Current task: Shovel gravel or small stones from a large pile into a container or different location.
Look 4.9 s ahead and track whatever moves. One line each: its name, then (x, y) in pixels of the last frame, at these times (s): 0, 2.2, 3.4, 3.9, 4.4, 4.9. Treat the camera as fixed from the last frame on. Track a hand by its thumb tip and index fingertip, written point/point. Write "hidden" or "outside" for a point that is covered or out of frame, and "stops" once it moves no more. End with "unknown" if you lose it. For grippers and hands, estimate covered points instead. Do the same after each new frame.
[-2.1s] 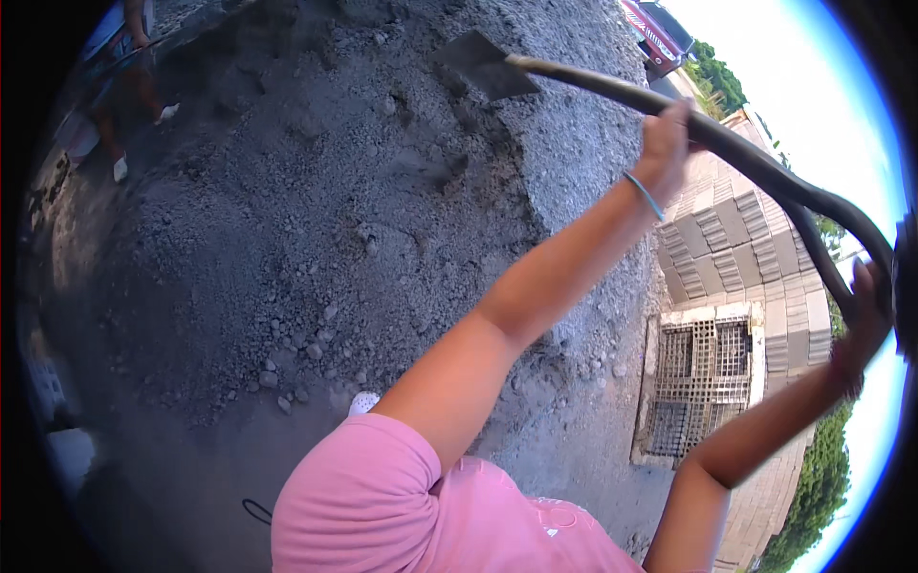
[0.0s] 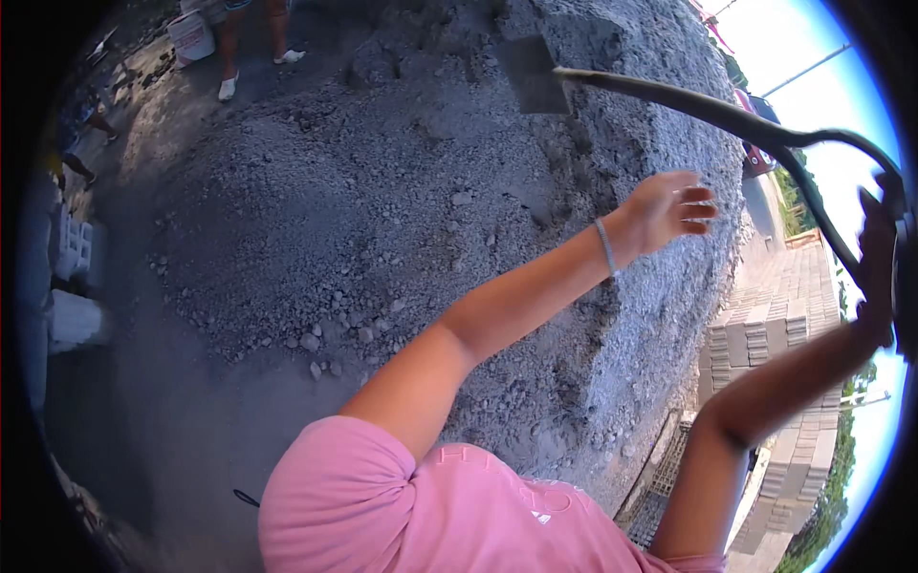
metal shovel with D-handle: (681, 100) (813, 259) (447, 303) (738, 404) (698, 242) (428, 128)
left hand: (695, 174)/(697, 185) (844, 311)/(839, 317) (427, 277)/(452, 270) (743, 375)/(753, 399) (717, 241)/(728, 262) (439, 138)/(466, 147)

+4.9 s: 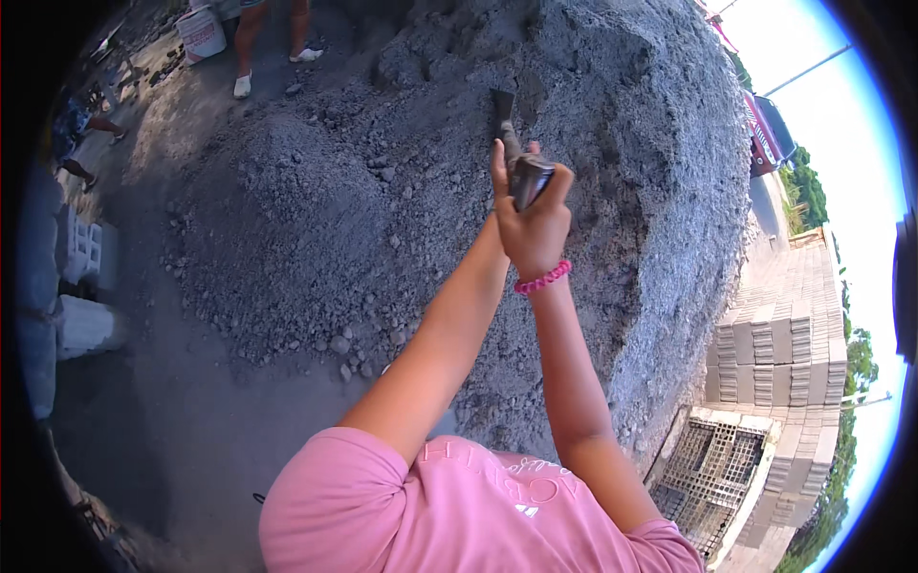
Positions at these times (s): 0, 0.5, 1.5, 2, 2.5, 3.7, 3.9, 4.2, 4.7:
metal shovel with D-handle: (512, 149) (410, 245) (824, 341) (544, 146) (432, 183) (809, 371) (766, 305) (619, 185) (567, 194)
left hand: (513, 156)/(537, 167) (400, 251)/(416, 241) (851, 416)/(846, 422) (506, 173)/(524, 186) (394, 200)/(403, 190) (822, 425)/(820, 430) (784, 317)/(782, 325) (506, 187)/(513, 196) (577, 197)/(576, 203)
right hand: (522, 196)/(551, 171) (428, 365)/(411, 351) unknown

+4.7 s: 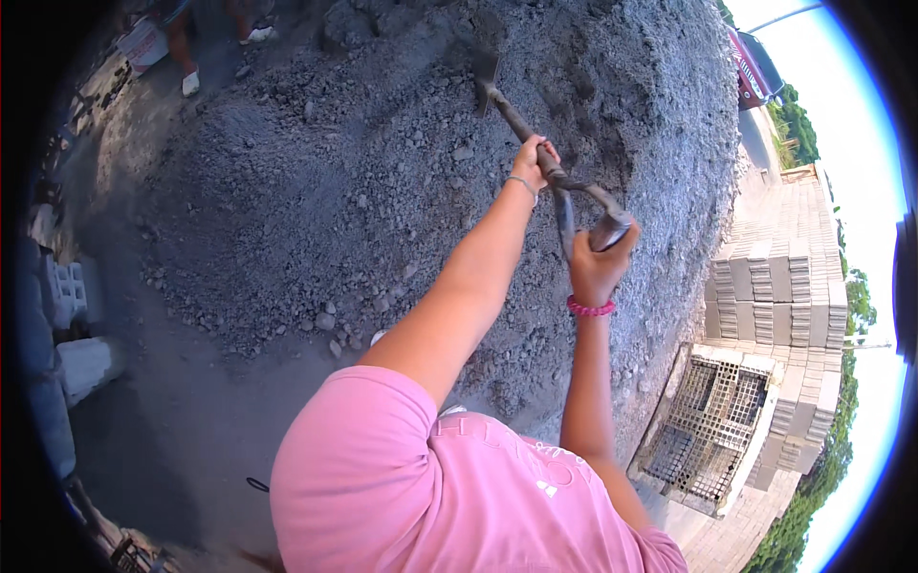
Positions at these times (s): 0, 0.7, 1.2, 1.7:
metal shovel with D-handle: (525, 135) (414, 236) (595, 339) (839, 327)
left hand: (540, 135)/(539, 142) (402, 220)/(412, 220) (582, 282)/(581, 291) (856, 355)/(847, 361)
right hand: (584, 232)/(614, 215) (476, 377)/(468, 360) (646, 457)/(668, 445) (772, 548)/(779, 551)

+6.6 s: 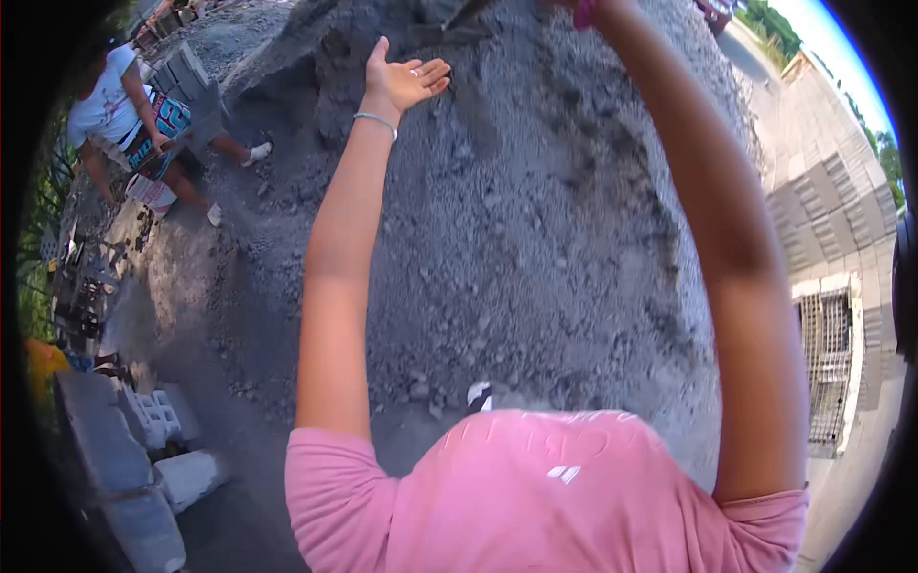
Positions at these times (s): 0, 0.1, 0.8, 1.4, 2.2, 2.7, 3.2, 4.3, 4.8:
metal shovel with D-handle: (466, 11) (458, 17) (431, 226) (502, 330) (466, 98) (447, 2) (497, 124) (554, 332) (754, 265)
left hand: (399, 21)/(435, 42) (400, 46)/(436, 65) (437, 240)/(449, 237) (442, 253)/(464, 236) unknown
right hand: outside outside (459, 343)/(462, 338) (595, 366)/(580, 368) unknown

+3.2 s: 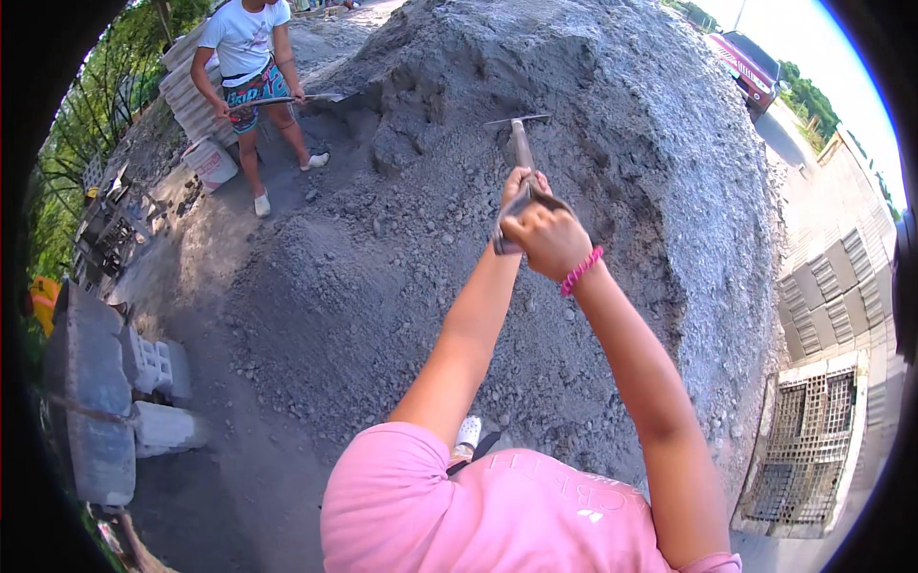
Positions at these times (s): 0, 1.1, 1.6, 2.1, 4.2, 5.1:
metal shovel with D-handle: (525, 165) (546, 353) (700, 256) hidden (589, 45) (422, 234)
left hand: (526, 179)/(538, 182) (524, 329)/(546, 332) (689, 223)/(732, 240) (648, 32)/(666, 43) (623, 43)/(641, 45) (412, 258)/(441, 240)
right hand: (532, 238)/(523, 230) (602, 440)/(598, 443) (859, 357)/(884, 331) unknown

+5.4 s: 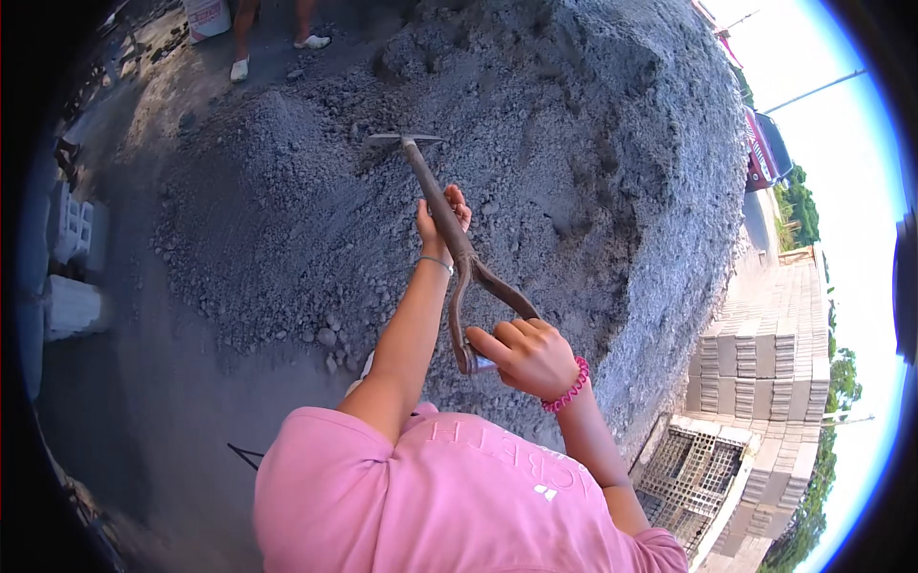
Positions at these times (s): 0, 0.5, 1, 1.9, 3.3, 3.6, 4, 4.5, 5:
metal shovel with D-handle: (439, 208) (707, 195) (636, 137) (419, 181) (492, 511) (466, 463) (464, 362) (394, 269) (467, 383)
left hand: (422, 197)/(450, 186) (700, 178)/(728, 192) (605, 130)/(615, 138) (394, 274)/(392, 275) (510, 506)/(504, 510) (481, 451)/(477, 456) (469, 335)/(466, 339) (357, 199)/(351, 202) (455, 339)/(452, 343)
right hand: (502, 349)/(480, 332) (763, 523)/(824, 523) (699, 175)/(723, 171) (401, 323)/(364, 301) outside outside (493, 496)/(493, 499) (466, 413)/(479, 409) (519, 503)/(524, 502)

